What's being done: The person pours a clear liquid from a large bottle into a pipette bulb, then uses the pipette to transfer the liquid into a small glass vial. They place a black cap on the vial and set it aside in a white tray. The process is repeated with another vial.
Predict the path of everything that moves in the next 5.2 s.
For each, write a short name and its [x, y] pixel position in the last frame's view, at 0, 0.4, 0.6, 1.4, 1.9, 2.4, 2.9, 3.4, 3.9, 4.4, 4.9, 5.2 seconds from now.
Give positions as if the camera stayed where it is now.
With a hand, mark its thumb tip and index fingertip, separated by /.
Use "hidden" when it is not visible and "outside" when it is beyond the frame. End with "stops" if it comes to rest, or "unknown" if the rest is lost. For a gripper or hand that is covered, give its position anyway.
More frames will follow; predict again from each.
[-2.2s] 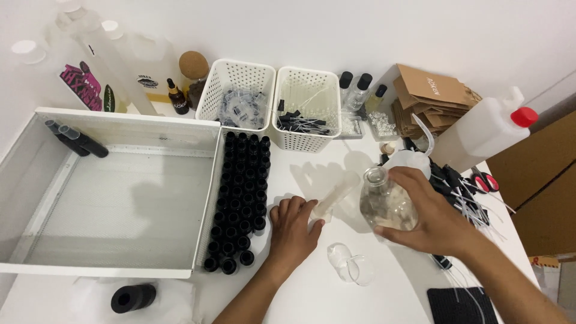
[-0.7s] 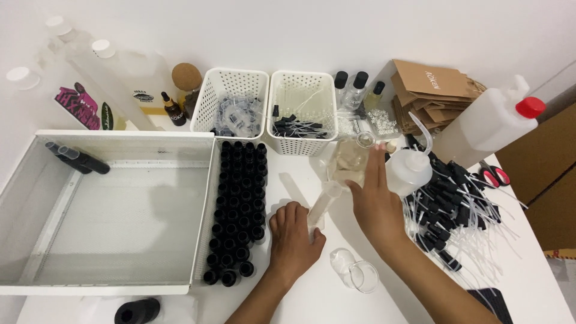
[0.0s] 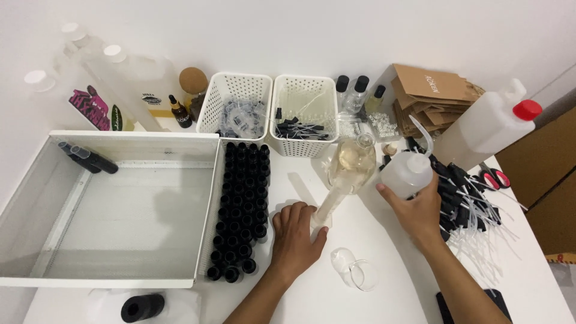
plastic squeeze wash bottle: [405, 176] [442, 199] [439, 224] [431, 229] [435, 233] stops
right hand: [380, 187]/[422, 166] [424, 219]/[455, 169] [436, 247]/[446, 188] [426, 254]/[426, 197] [430, 253]/[431, 197] stops

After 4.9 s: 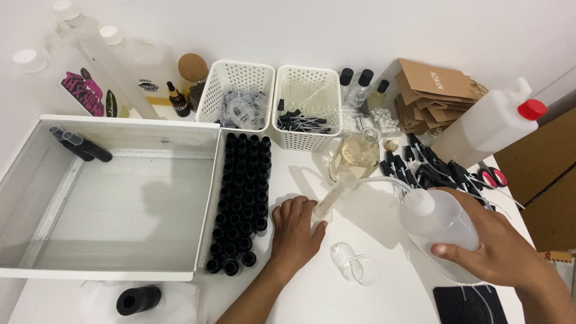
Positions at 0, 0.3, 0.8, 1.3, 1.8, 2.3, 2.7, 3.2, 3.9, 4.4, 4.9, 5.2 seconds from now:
plastic squeeze wash bottle: [439, 229] [438, 229] [431, 224] [405, 200] [399, 179] [402, 176] stops
plastic graduated cylinder: [334, 197] [334, 197] [334, 197] [334, 197] [334, 197] [334, 197] [334, 197] [347, 189] [404, 215] [395, 218] [393, 213] [395, 212]
small glass beaker: [355, 264] [355, 264] [355, 264] [355, 264] [355, 264] [355, 264] [357, 267] [341, 257] [325, 219] stops
left hand: [323, 224]/[316, 205] [324, 225]/[316, 205] [324, 224]/[316, 205] [324, 224]/[317, 204] [324, 223]/[318, 204] [347, 267]/[339, 250] [364, 287]/[360, 256] [342, 271]/[342, 242] [330, 232]/[322, 206] [334, 234]/[324, 208] stops
right hand: [435, 248]/[434, 191] [435, 248]/[434, 192] [424, 249]/[431, 192] [396, 216]/[432, 183] [382, 196]/[422, 165] [359, 205]/[369, 173] [335, 202]/[347, 165] [352, 193]/[355, 176] [412, 217]/[386, 197] [386, 223]/[375, 209] [381, 217]/[377, 211] [381, 215]/[379, 210]

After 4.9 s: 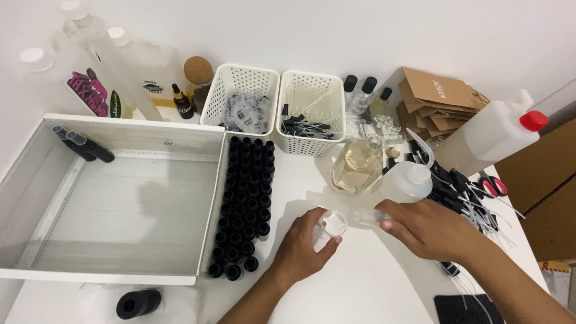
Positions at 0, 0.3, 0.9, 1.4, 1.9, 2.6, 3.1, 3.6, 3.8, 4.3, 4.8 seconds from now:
plastic graduated cylinder: [396, 221] [398, 219] [402, 217] [405, 217] [407, 216] [414, 214] [413, 213] [413, 214] [411, 214] [397, 221] [394, 222]
right hand: [385, 224]/[380, 218] [384, 222]/[383, 217] [383, 221]/[384, 217] [386, 222]/[386, 218] [386, 220]/[386, 216] [389, 218]/[390, 213] [390, 217]/[394, 215] [386, 219]/[388, 214] [382, 221]/[392, 218] [357, 229]/[372, 222] [363, 229]/[381, 227]

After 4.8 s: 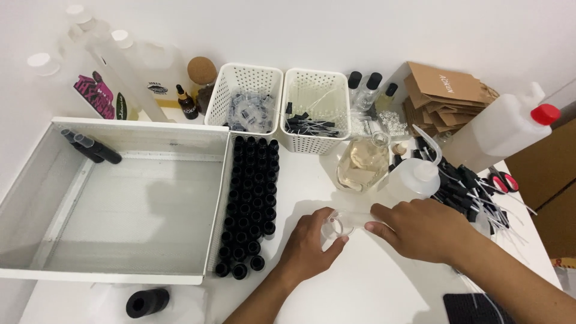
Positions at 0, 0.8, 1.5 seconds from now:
plastic graduated cylinder: [400, 221] [379, 205] [369, 207]
small glass beaker: [337, 227] [332, 225] [347, 243]
left hand: [344, 240]/[333, 213] [341, 238]/[331, 212] [360, 258]/[345, 225]
right hand: [369, 228]/[387, 226] [378, 212]/[381, 198] [351, 267]/[365, 229]

